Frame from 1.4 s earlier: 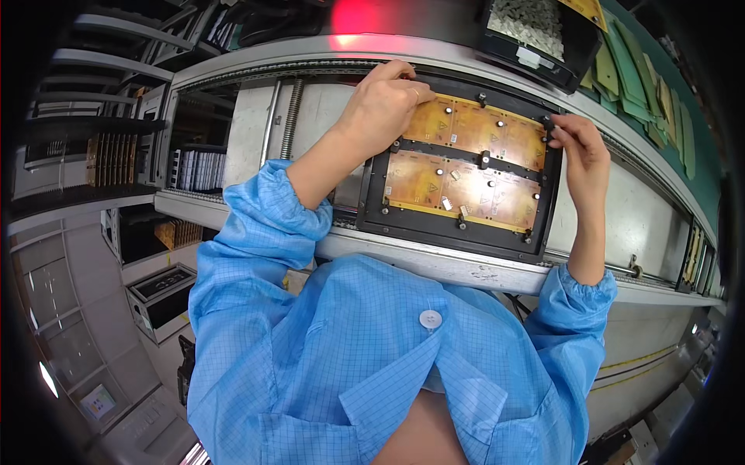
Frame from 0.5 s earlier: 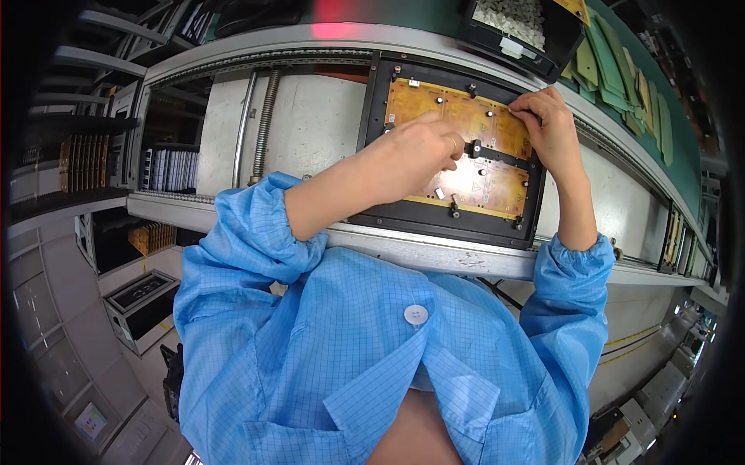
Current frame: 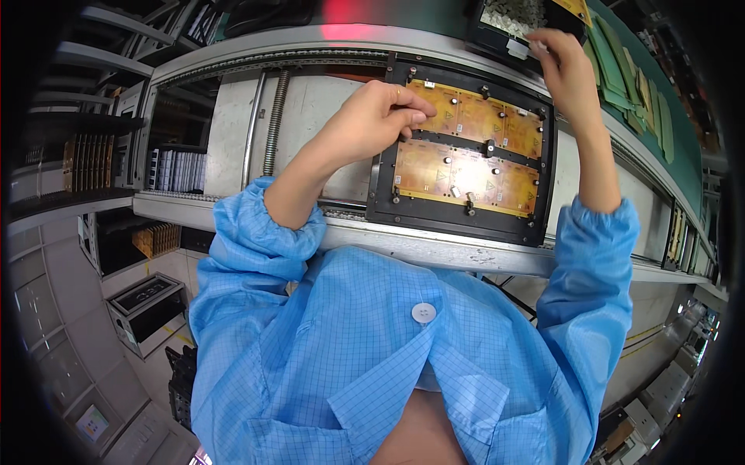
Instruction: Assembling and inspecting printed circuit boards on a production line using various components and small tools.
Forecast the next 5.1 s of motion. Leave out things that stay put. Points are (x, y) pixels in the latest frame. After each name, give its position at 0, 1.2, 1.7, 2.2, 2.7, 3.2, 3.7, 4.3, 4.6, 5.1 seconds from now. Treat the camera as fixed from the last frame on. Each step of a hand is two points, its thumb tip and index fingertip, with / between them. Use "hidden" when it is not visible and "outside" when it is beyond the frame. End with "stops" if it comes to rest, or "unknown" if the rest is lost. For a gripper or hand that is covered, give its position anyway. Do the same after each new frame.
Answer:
small white connector: (455, 192) (455, 192) (455, 192) (474, 166) (485, 121) (474, 118) (487, 97) (498, 99) (501, 101) (502, 103)
small white connector: (428, 116) (427, 139) hidden hidden hidden (469, 144) stops
small white connector: hidden hidden (520, 25) (548, 158) (537, 160) (551, 160) stops
left hand: (421, 116)/(431, 114) (421, 143)/(426, 139) (452, 155)/(458, 143) (464, 176)/(464, 160) (471, 124)/(472, 117) (469, 119)/(468, 114) (481, 96)/(486, 89) (491, 100)/(492, 94) (493, 102)/(492, 96) (494, 105)/(496, 102)
right hand: (539, 45)/(533, 34) (515, 21)/(515, 18) (528, 35)/(529, 32) (542, 160)/(537, 153) (533, 164)/(529, 155) (534, 169)/(528, 154) (507, 184)/(502, 178) (530, 187)/(529, 178) stops

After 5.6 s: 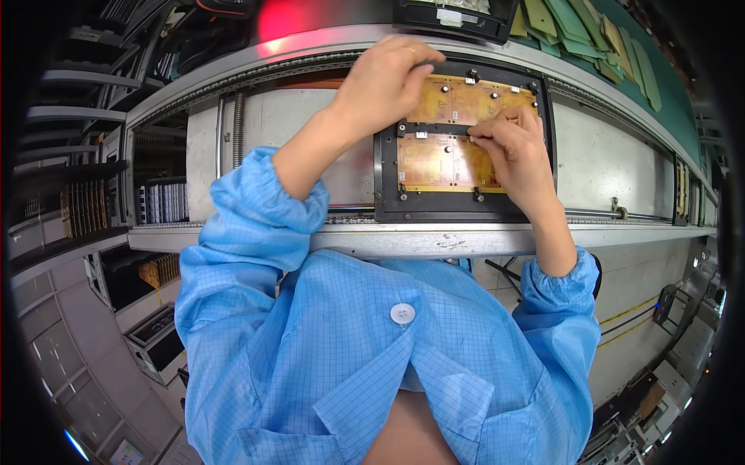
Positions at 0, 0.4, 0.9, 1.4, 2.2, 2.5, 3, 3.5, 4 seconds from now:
green rectangular plate: hidden hidden outside outside (569, 8) (620, 33) (620, 38) (456, 114) (445, 105)
left hand: (427, 69)/(437, 59) (363, 84)/(373, 76) (352, 88)/(361, 79) (348, 88)/(357, 82) (347, 96)/(357, 88) (353, 96)/(362, 90) (350, 102)/(359, 96) (356, 112)/(366, 107) (351, 111)/(361, 105)
right hand: (486, 140)/(481, 134) (491, 142)/(488, 135) (532, 79)/(536, 68) (571, 19)/(582, 25) (567, 39)/(596, 38) (626, 44)/(620, 52) (650, 79)/(610, 62) (460, 177)/(498, 145) (448, 160)/(488, 137)

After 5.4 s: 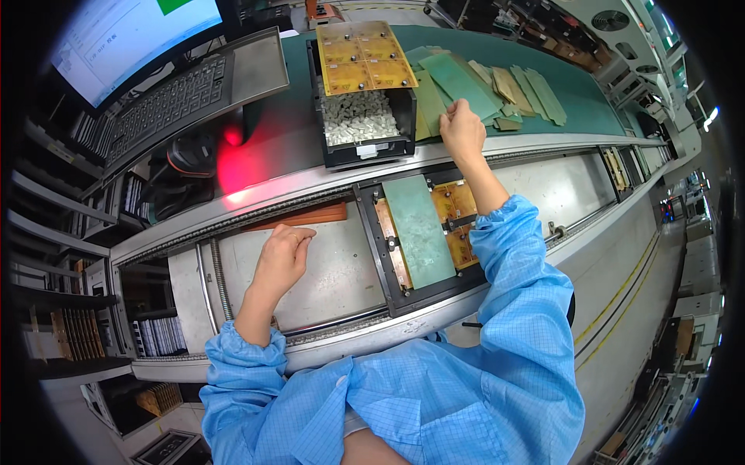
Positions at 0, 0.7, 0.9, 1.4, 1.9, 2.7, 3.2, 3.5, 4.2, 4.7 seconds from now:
narrow tan strip: (509, 88) (509, 91) (494, 158) (467, 211) (526, 192) stops
black carrier tray: hidden hidden hidden hidden hidden outside outside outside (194, 349) (296, 284)
left hand: (306, 241)/(312, 235) (299, 244)/(305, 238) (301, 243)/(306, 238) (305, 246)/(310, 241) (303, 244)/(310, 238) (202, 324)/(174, 322) outside outside (211, 412)/(173, 401) (188, 313)/(230, 299)
right hand: (438, 118)/(449, 116) (514, 98)/(522, 100) (503, 192)/(510, 179) (473, 245)/(482, 229) (424, 282)/(418, 273) unknown

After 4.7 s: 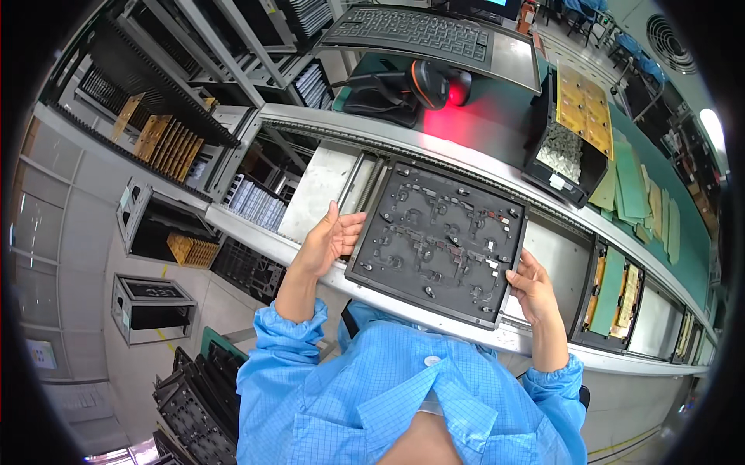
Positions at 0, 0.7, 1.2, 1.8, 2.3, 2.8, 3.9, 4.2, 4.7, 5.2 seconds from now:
black carrier tray: (438, 244) (469, 244) stops
yellow circuit board strip: (597, 117) (597, 117) (600, 163) (502, 145) (471, 207) (501, 188) (473, 211) (467, 206) (476, 216) (480, 218)
yellow circuit board strip: (572, 102) (572, 102) (560, 161) (458, 151) (409, 213) (438, 189) (323, 172) (317, 180) (335, 185) (495, 212)
left hand: (324, 200)/(367, 216) (343, 195)/(369, 204) (347, 195)/(370, 200) (341, 194)/(363, 194) (432, 229)/(410, 190) (467, 202)/(440, 173) (346, 165)/(304, 147) (332, 168)/(311, 157) (343, 169)/(326, 155) (358, 218)/(357, 190)
right hand: (507, 272)/(508, 246) (594, 147)/(579, 158) (605, 214)/(602, 193) (501, 184)/(490, 177) (503, 282)/(525, 231) (474, 211)/(501, 178) (476, 207)/(479, 191) (455, 215)/(464, 190) (445, 233)/(461, 208) (525, 241)/(521, 216)

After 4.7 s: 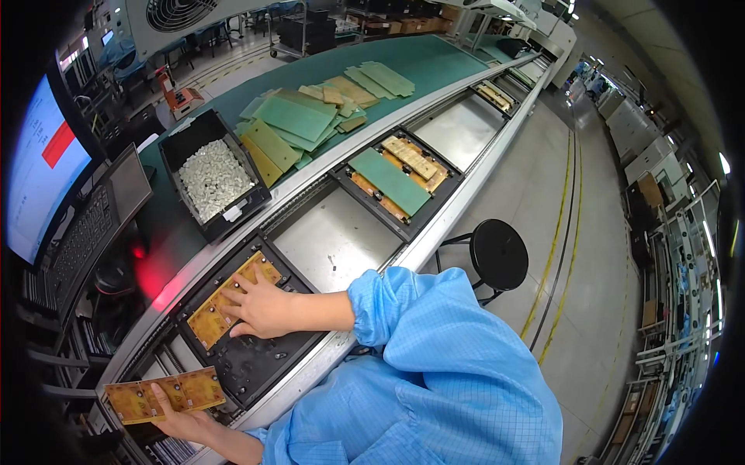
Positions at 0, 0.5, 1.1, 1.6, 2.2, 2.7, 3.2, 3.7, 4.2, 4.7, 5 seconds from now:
yellow circuit board strip: (165, 395) (219, 297) (262, 337) (266, 330) stops
left hand: (151, 386)/(140, 387) (184, 407)/(167, 390) (193, 406)/(186, 396) (270, 371)/(249, 342) (256, 372)/(241, 345) (244, 379)/(231, 356) (229, 384)/(218, 363) (213, 353)/(208, 348) (251, 364)/(233, 342) (264, 369)/(233, 343) (258, 368)/(230, 342)
right hand: (232, 338)/(222, 308) (259, 279)/(236, 271) (283, 303)/(259, 304) (313, 319)/(289, 310) (319, 331)/(294, 317) (307, 341)/(289, 314) (312, 339)/(291, 316) (346, 283)/(323, 281) (336, 295)/(319, 287) stops

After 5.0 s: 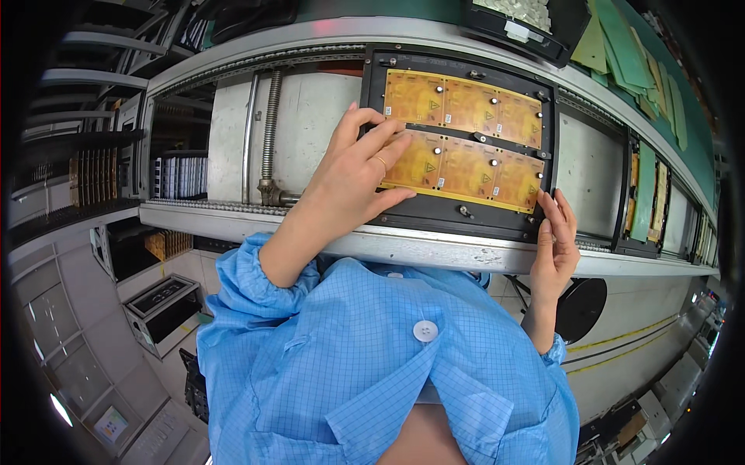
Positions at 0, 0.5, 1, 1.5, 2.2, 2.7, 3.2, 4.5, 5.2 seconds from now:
left hand: (404, 193)/(407, 139) (420, 210)/(415, 156) (444, 160)/(451, 116) (444, 160)/(445, 115) (411, 118)/(385, 122) (410, 67)/(394, 54) (463, 68)/(459, 54) (471, 171)/(478, 131) (454, 175)/(469, 125)
right hand: (545, 221)/(546, 195) (526, 225)/(525, 195) (482, 142)/(501, 137) (482, 129)/(501, 135) (487, 195)/(501, 125) (485, 194)/(502, 125) (487, 195)/(503, 125) (545, 93)/(559, 104) (550, 140)/(559, 148)

